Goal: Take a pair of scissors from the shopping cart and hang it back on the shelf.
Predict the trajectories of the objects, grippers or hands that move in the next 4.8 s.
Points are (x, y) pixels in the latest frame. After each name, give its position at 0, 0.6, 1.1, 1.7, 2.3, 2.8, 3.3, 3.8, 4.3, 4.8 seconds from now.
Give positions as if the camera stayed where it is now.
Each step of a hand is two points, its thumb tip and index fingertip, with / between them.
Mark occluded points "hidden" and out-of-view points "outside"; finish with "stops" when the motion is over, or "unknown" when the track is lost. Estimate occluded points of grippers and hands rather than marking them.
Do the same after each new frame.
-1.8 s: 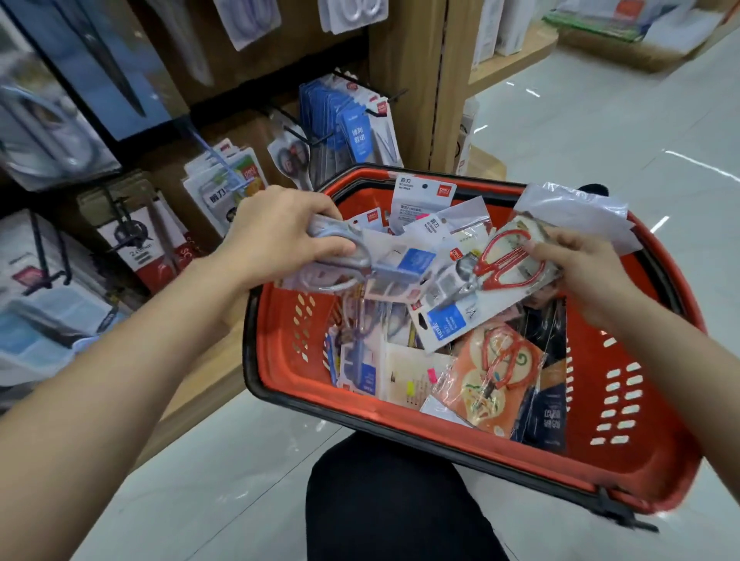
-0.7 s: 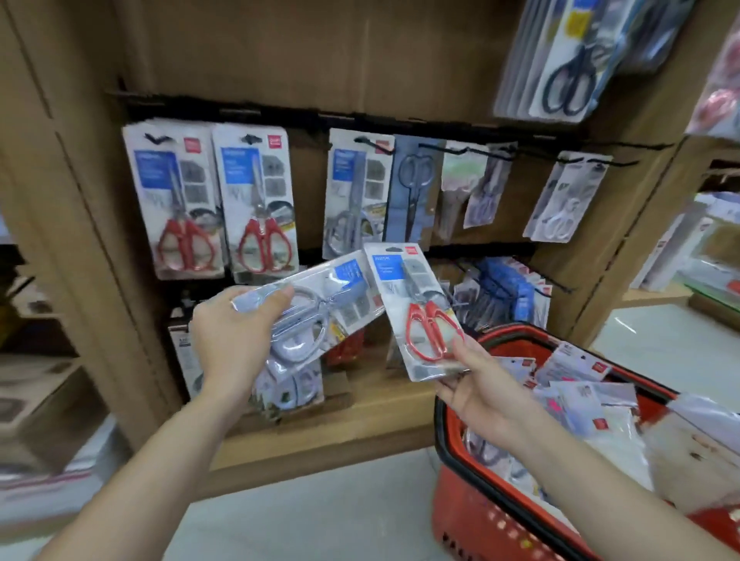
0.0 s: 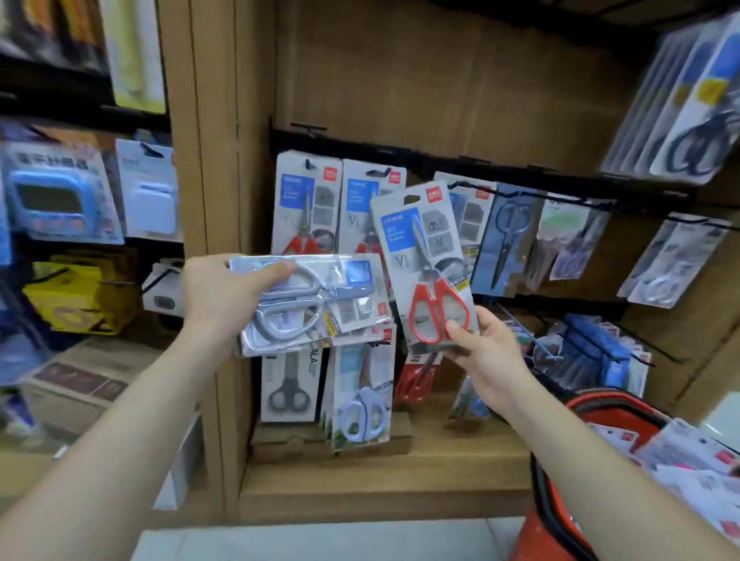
red-handled scissors pack: (424, 266) (400, 242) (379, 234) (369, 234) stops
grey-blue scissors blister pack: (310, 298) (270, 262) (251, 255) (396, 306) (470, 320) (508, 267) (502, 264) (455, 246) stops
grey-blue scissors blister pack: (330, 327) (290, 296) (280, 295) (401, 315) (417, 281) (424, 273) (419, 270) (461, 281) (509, 264) (489, 246)
left hand: (298, 264)/(278, 271) (254, 213)/(225, 236) (219, 217)/(192, 221) (367, 294)/(354, 304) (406, 308)/(413, 307) (411, 292)/(422, 297) (406, 290)/(414, 285) (444, 300)/(453, 294) (385, 351)/(386, 335) (390, 365)/(394, 341)
right hand: (445, 326)/(443, 311) (421, 293)/(421, 280) (390, 276)/(402, 285) (401, 293)/(401, 284) (472, 305)/(476, 288) (521, 245)/(513, 243) (514, 239)/(507, 237) (471, 297)/(467, 290) (523, 275)/(521, 267) (489, 263)/(514, 255)

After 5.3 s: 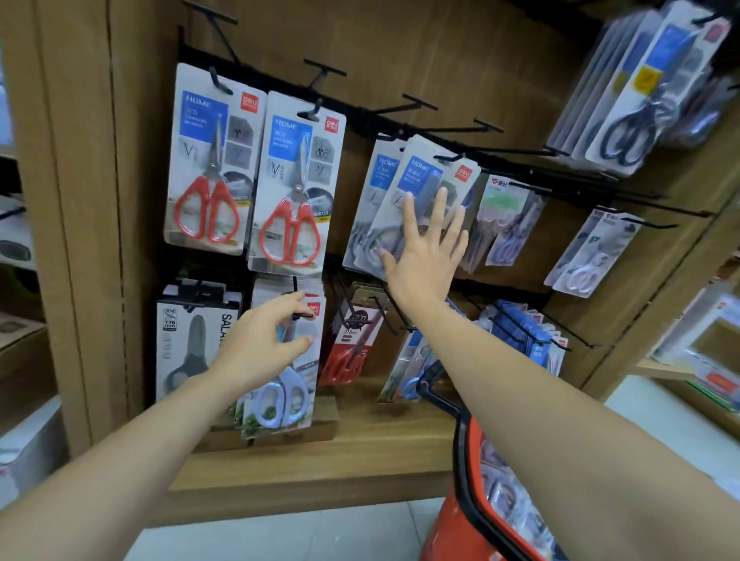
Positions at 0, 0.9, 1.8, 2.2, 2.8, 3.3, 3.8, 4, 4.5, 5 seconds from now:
grey-blue scissors blister pack: (414, 206) (432, 253) stops
grey-blue scissors blister pack: hidden (533, 500) (521, 516) (534, 524) (539, 547) (597, 498) (639, 438) (663, 446) (693, 479) (729, 496)
grey-blue scissors blister pack: hidden hidden hidden hidden (511, 549) (561, 498) (591, 440) (614, 451) (636, 463) (685, 497)
grey-blue scissors blister pack: hidden hidden hidden hidden (507, 547) (555, 496) (585, 438) (604, 446) (616, 447) (678, 495)
left hand: (310, 337)/(315, 314) (416, 361)/(413, 354) (533, 527)/(516, 534) (503, 516)/(547, 485) (493, 519)/(517, 503) (563, 489)/(556, 464) (588, 410)/(574, 405) (588, 434)/(576, 425) (600, 490)/(595, 475) (547, 461)/(544, 439)
right hand: (383, 248)/(411, 195) (463, 355)/(457, 337) (532, 543)/(530, 499) outside/(526, 496) outside outside (630, 484)/(620, 486) (649, 473)/(617, 465) (666, 474)/(648, 455) (672, 502)/(680, 461)

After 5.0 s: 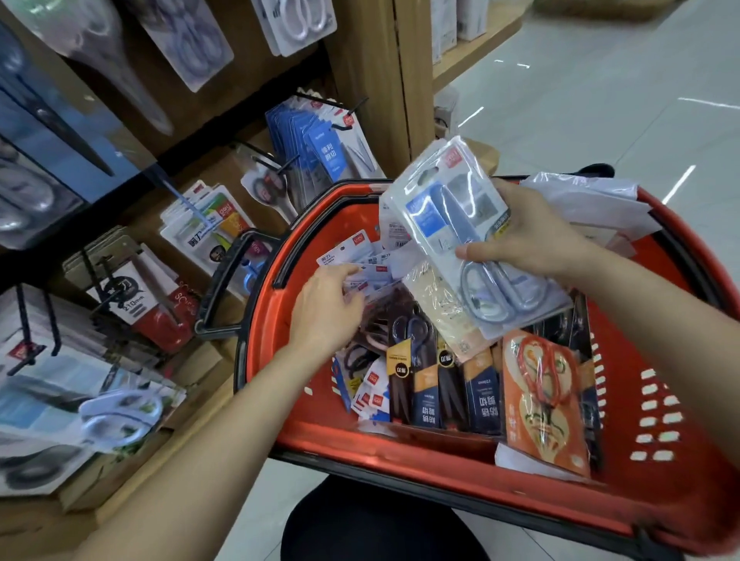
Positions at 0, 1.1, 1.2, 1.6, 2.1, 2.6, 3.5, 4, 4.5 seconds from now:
grey-blue scissors blister pack: (474, 237) (467, 249) (470, 249) (463, 250) (367, 295) (62, 336) outside outside outside
grey-blue scissors blister pack: (468, 241) (464, 253) (466, 252) (453, 254) (287, 330) hidden outside outside outside
grey-blue scissors blister pack: (462, 243) (454, 253) (456, 252) (444, 256) (308, 302) outside outside outside outside
left hand: (357, 289)/(354, 263) (356, 346)/(360, 347) (344, 323)/(351, 324) (361, 343)/(355, 350) (340, 292)/(350, 273) outside outside outside outside
right hand: (458, 255)/(457, 203) (448, 262)/(447, 216) (448, 261)/(447, 216) (451, 257)/(450, 222) (380, 266)/(365, 241) (146, 253)/(149, 225) outside outside outside

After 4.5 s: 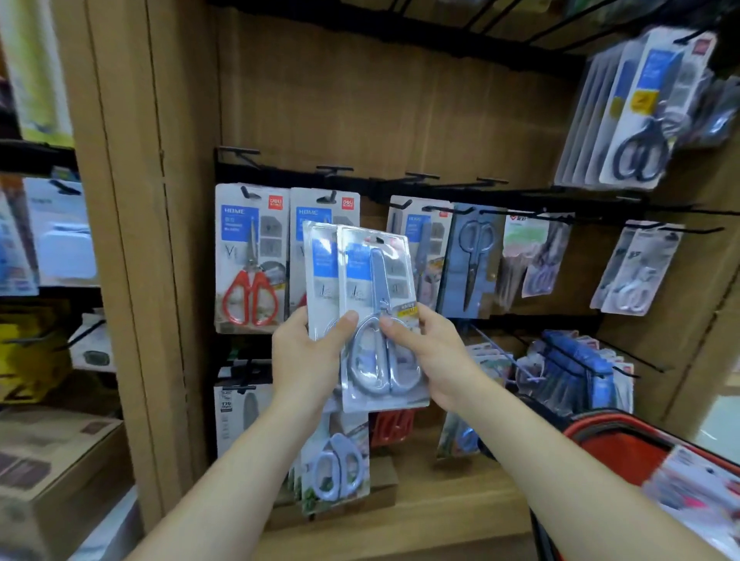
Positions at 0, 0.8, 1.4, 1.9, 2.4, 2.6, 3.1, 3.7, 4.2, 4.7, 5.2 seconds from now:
grey-blue scissors blister pack: (382, 318) (472, 285) (444, 264) (427, 251) (427, 251) (427, 251) hidden hidden hidden hidden hidden
grey-blue scissors blister pack: (324, 289) (352, 313) (354, 317) (394, 318) (472, 285) (466, 282) (434, 271) (421, 284) stops
left hand: (351, 313)/(344, 303) (356, 308)/(353, 304) (355, 311)/(352, 315) (386, 313)/(385, 308) (349, 386)/(351, 363) (350, 389)/(352, 363) (354, 392)/(349, 359) (462, 427)/(455, 412) outside outside outside/(643, 540)
right hand: (381, 318)/(379, 312) (460, 293)/(464, 284) (437, 261)/(452, 278) (405, 324)/(398, 320) (483, 294)/(483, 301) (477, 290)/(478, 297) (445, 274)/(451, 281) (564, 413)/(559, 407) outside outside outside

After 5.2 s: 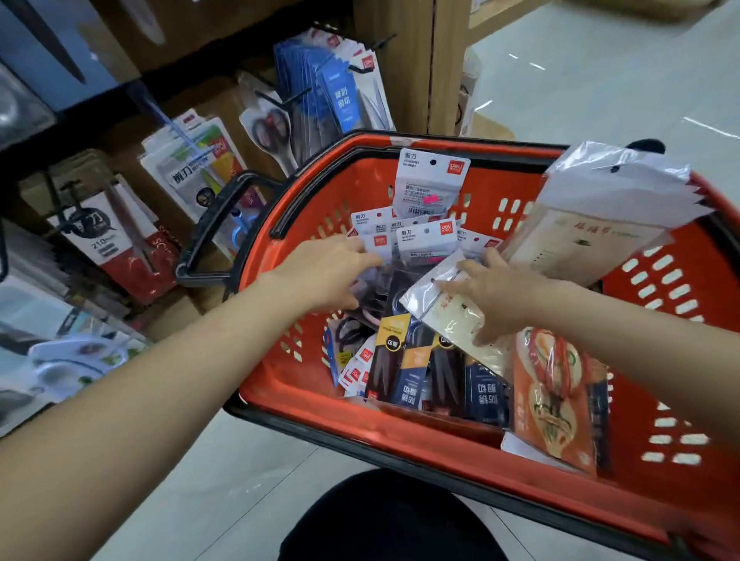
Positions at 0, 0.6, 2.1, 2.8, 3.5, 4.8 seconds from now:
cream packet in clear sleeve: (465, 315) (461, 356) stops
bunch of blue-topped scissors packs: (422, 254) (422, 254) (410, 252) (386, 226) (381, 207) (260, 213)
left hand: (358, 296)/(382, 261) (341, 253)/(364, 234) (350, 269)/(341, 269) (348, 159)/(349, 170) (361, 189)/(319, 153) (279, 230)/(242, 194)
right hand: (470, 346)/(434, 276) (411, 340)/(392, 312) (412, 299)/(397, 234) (376, 243)/(402, 175) (394, 219)/(390, 196) (427, 264)/(422, 211)

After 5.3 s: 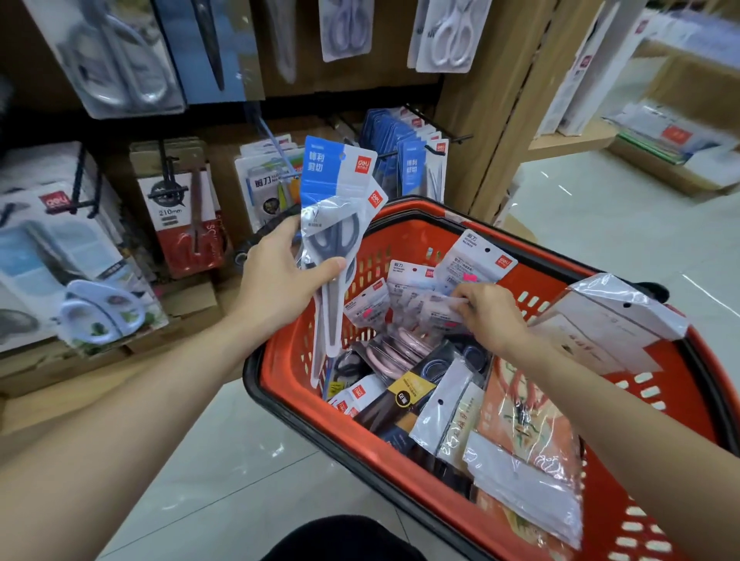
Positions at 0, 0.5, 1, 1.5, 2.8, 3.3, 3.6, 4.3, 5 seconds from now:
bunch of blue-topped scissors packs: (333, 231) (347, 243) (399, 272) (410, 263) (362, 226) (332, 219) (313, 221) (31, 102) hidden
blue-topped scissors pack: (430, 312) (415, 321) (419, 296) (442, 285) (408, 278) (377, 272) (361, 275) (179, 189) outside
blue-topped scissors pack: hidden hidden hidden hidden hidden (387, 307) (393, 315) (258, 211) outside
left hand: (342, 257)/(323, 217) (354, 264)/(333, 222) (403, 292)/(393, 252) (415, 276)/(420, 263) (397, 269)/(392, 241) (370, 259)/(364, 233) (358, 260)/(345, 232) (147, 154)/(112, 101) unknown
right hand: (459, 302)/(457, 304) (434, 291)/(424, 267) (423, 311)/(418, 288) (449, 252)/(451, 262) (421, 287)/(414, 281) (388, 334)/(405, 281) (418, 307)/(424, 308) (242, 133)/(234, 126) unknown

